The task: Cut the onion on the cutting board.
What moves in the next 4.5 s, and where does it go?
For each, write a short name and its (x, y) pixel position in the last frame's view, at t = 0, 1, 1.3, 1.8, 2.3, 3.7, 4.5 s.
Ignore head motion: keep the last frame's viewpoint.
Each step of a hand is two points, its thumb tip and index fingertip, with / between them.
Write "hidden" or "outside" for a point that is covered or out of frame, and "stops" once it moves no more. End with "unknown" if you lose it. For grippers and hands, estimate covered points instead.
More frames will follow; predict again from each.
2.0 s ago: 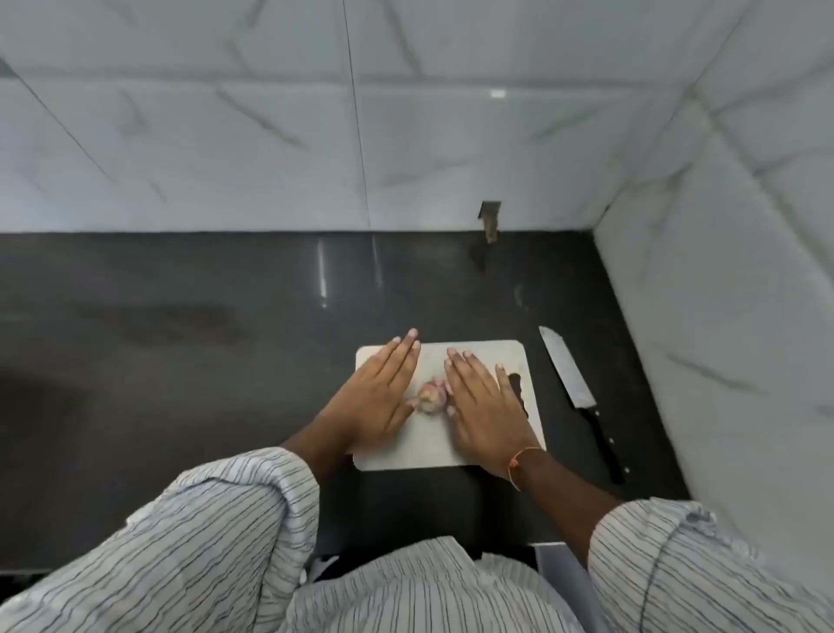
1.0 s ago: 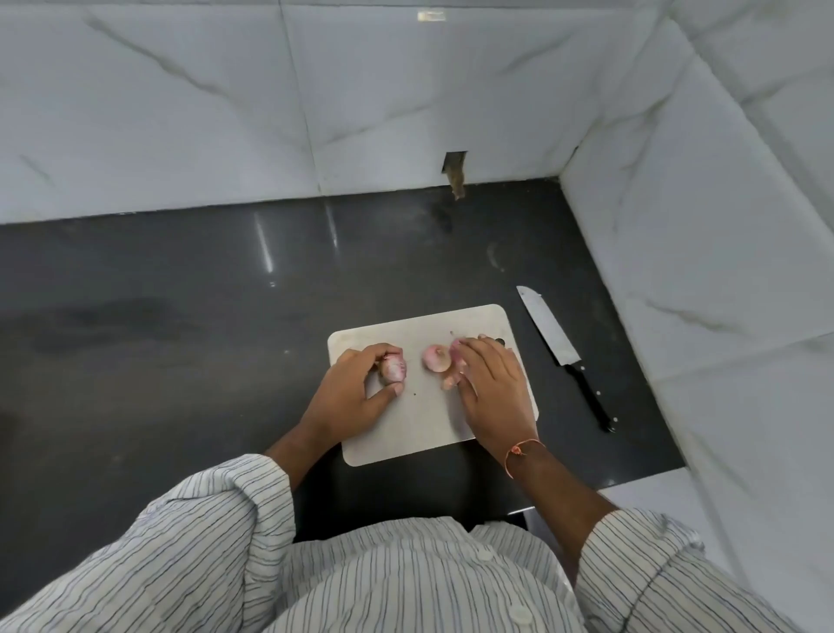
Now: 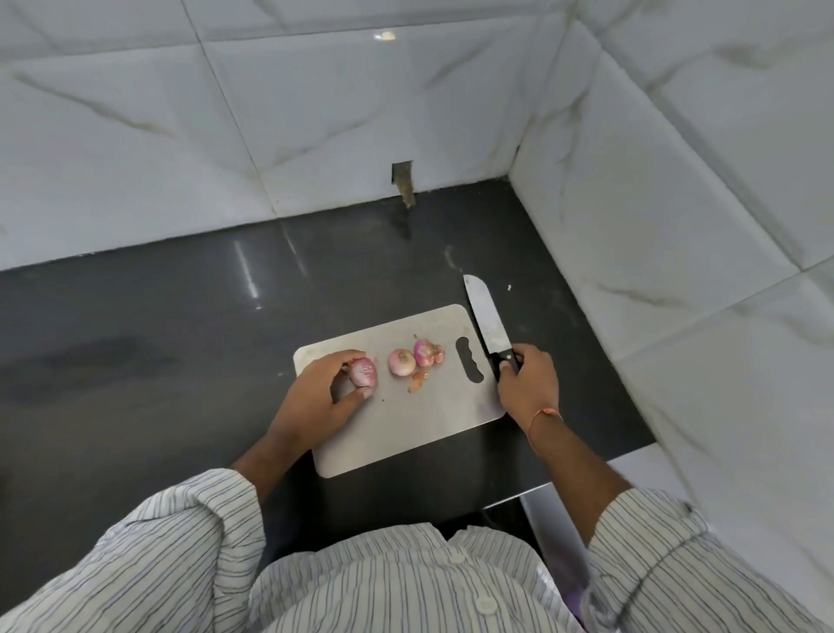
black-handled kitchen knife: (496, 342) (381, 400) (383, 402) (391, 400) (390, 393) (400, 411) (395, 403)
left hand: (367, 391)/(365, 359) (354, 378)/(343, 348) (362, 386)/(347, 356) (371, 382)/(357, 353) (376, 383)/(364, 354) (368, 389)/(353, 356) (367, 388)/(359, 360)
right hand: (507, 364)/(507, 352) (392, 429)/(388, 429) (394, 429)/(391, 431) (401, 430)/(404, 420) (395, 410)/(405, 426) (419, 452)/(419, 448) (399, 427)/(406, 440)

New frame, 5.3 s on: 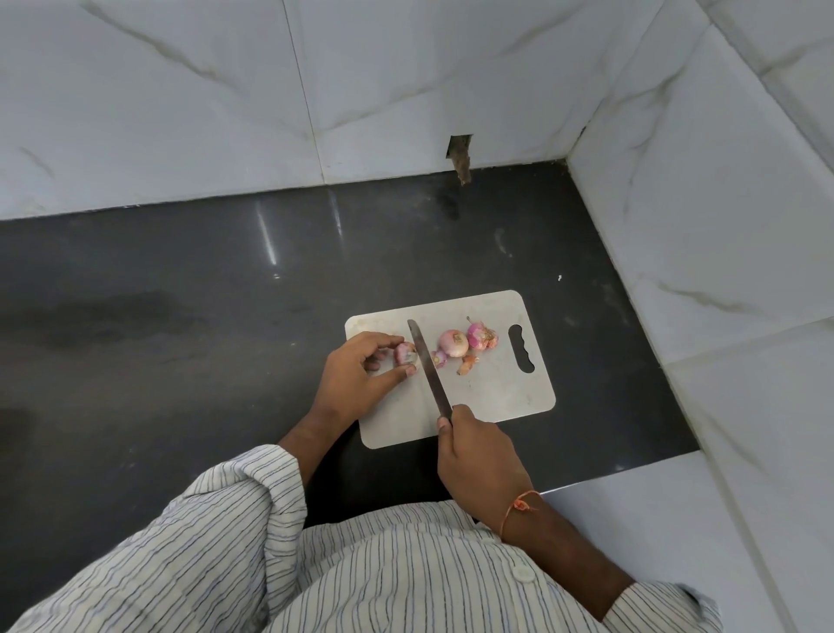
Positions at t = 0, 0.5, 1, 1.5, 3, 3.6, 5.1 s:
small red onion: (405, 355) (406, 358) (407, 357) (407, 358) (391, 375) (386, 367) (400, 357)
black-handled kitchen knife: (438, 392) (431, 376) (429, 368) (430, 386) (447, 421) (447, 419) (445, 392)
left hand: (410, 368)/(402, 339) (411, 373)/(402, 345) (412, 373)/(404, 344) (413, 374)/(402, 346) (395, 393)/(382, 365) (397, 378)/(392, 348) (409, 365)/(398, 335)
right hand: (440, 416)/(446, 429) (432, 398)/(439, 411) (434, 386)/(441, 399) (434, 412)/(439, 419) (457, 466)/(456, 456) (456, 460)/(458, 455) (449, 427)/(453, 438)

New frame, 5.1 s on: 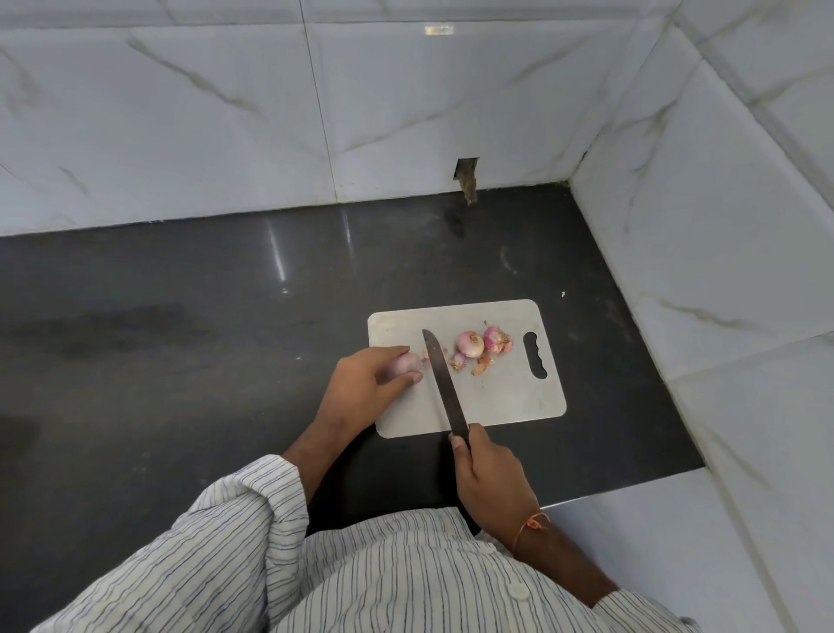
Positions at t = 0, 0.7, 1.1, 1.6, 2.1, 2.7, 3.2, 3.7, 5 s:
small red onion: (407, 368) (412, 369) (413, 370) (410, 365) (408, 357) (414, 361) (418, 376) (416, 378) (414, 351)
black-handled kitchen knife: (451, 403) (445, 400) (441, 393) (432, 379) (429, 387) (444, 392) (451, 395) (438, 387) (454, 388)
left hand: (416, 375)/(405, 347) (407, 381)/(406, 354) (410, 382)/(409, 357) (407, 375)/(406, 355) (407, 360)/(402, 348) (413, 369)/(409, 351) (412, 390)/(412, 363) (411, 390)/(409, 364) (419, 358)/(403, 338)
right hand: (454, 437)/(458, 449) (448, 435)/(451, 449) (446, 428)/(452, 442) (437, 405)/(446, 419) (433, 426)/(441, 436) (451, 425)/(459, 437) (461, 412)/(472, 430) (447, 408)/(456, 422) (459, 406)/(473, 392)

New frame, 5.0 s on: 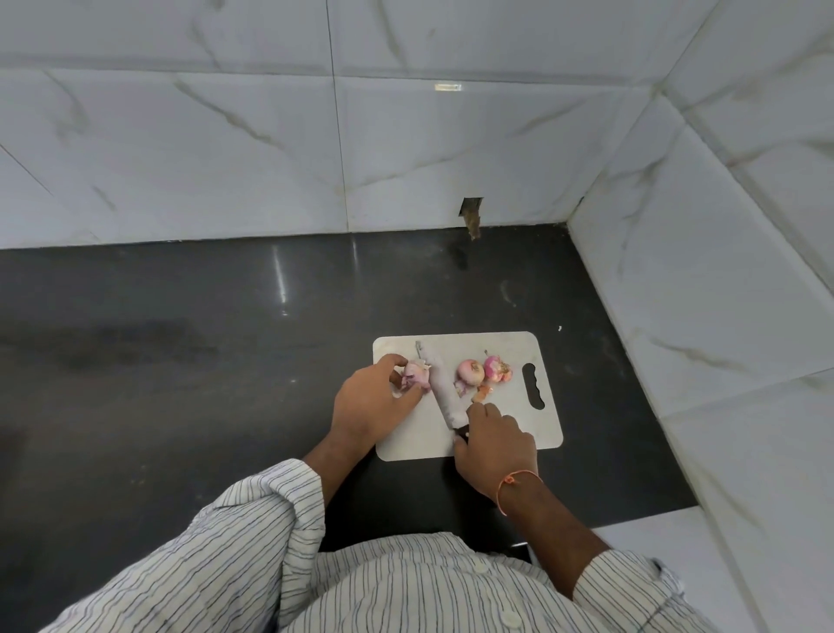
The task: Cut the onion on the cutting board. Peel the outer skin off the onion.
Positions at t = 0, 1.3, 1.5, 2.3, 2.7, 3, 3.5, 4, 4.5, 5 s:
small red onion: (416, 376) (441, 392) (444, 393) (446, 386) (448, 382) (448, 383) (448, 387) (456, 375) (413, 391) (411, 398)
black-handled kitchen knife: (455, 412) (475, 438) (475, 438) (475, 438) (475, 438) (475, 438) (475, 438) (475, 438) (462, 424) (453, 418)
left hand: (421, 383)/(405, 363) (444, 418)/(433, 371) (449, 419)/(434, 371) (452, 415)/(430, 377) (454, 404)/(437, 355) (455, 405)/(436, 361) (455, 411)/(428, 382) (446, 390)/(440, 356) (412, 403)/(407, 382) (412, 412)/(404, 389)
right hand: (457, 432)/(471, 419) (446, 399)/(441, 374) (448, 398)/(441, 376) (453, 387)/(445, 370) (453, 381)/(446, 364) (458, 383)/(446, 366) (453, 384)/(443, 375) (462, 391)/(458, 359) (459, 457)/(488, 447) (467, 457)/(470, 444)

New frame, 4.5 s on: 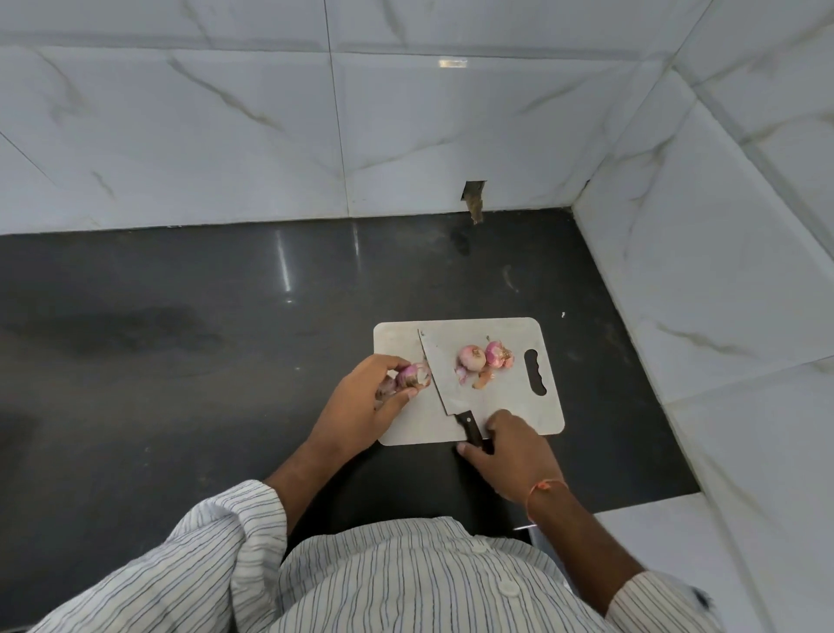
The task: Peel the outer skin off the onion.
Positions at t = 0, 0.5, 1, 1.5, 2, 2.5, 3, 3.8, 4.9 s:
small red onion: (413, 376) (412, 383) (413, 382) (413, 382) (416, 383) (418, 385) (424, 389) (416, 385) (411, 374)
black-handled kitchen knife: (461, 409) (452, 402) (439, 397) (432, 399) (441, 393) (443, 392) (446, 387) (437, 386) (430, 386)
right hand: (459, 442)/(488, 433) (467, 442)/(471, 429) (456, 430)/(450, 433) (451, 432)/(443, 436) (460, 427)/(455, 432) (460, 416)/(446, 432) (468, 406)/(465, 425) (461, 410)/(442, 428) (442, 414)/(451, 432)

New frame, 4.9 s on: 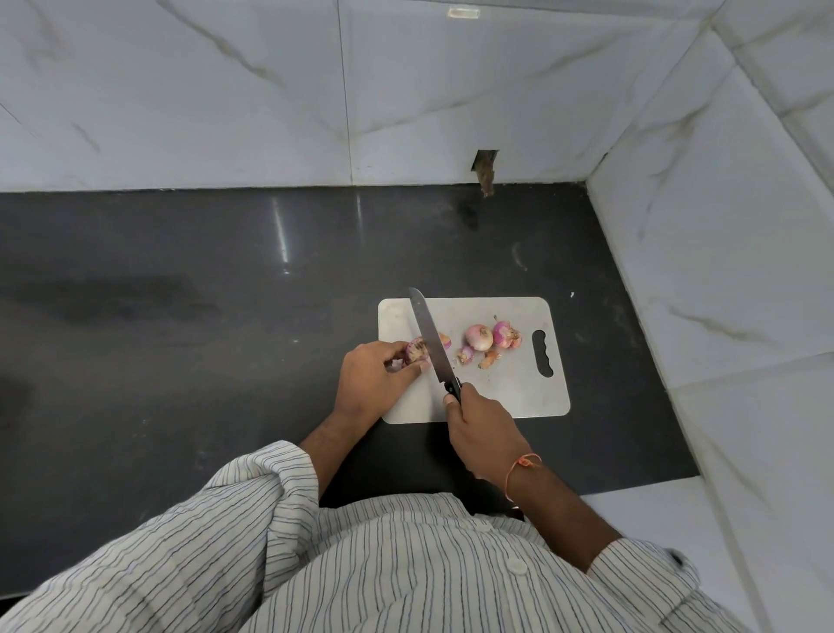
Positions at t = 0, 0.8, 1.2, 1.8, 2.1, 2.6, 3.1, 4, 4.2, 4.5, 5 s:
small red onion: (416, 352) (419, 355) (418, 359) (441, 359) (440, 361) (440, 376) (437, 388) (445, 380) (446, 365) (446, 373) (442, 382)
black-handled kitchen knife: (443, 368) (446, 362) (471, 361) (501, 398) stops
left hand: (424, 360)/(415, 350) (427, 368)/(417, 351) (424, 368)/(415, 352) (442, 374)/(439, 354) (434, 366)/(435, 344) (450, 401)/(439, 354) (452, 414)/(429, 377) (456, 402)/(434, 368) (456, 387)/(446, 338) (451, 390)/(444, 343) (454, 405)/(435, 361)
right hand: (447, 393)/(456, 412) (442, 379)/(449, 399) (468, 384)/(469, 407) (446, 378)/(452, 345) (444, 366)/(441, 347) (449, 370)/(437, 355) (446, 376)/(428, 367) (458, 376)/(442, 363) (459, 362)/(443, 349) (452, 364)/(434, 363) (450, 368)/(426, 367)

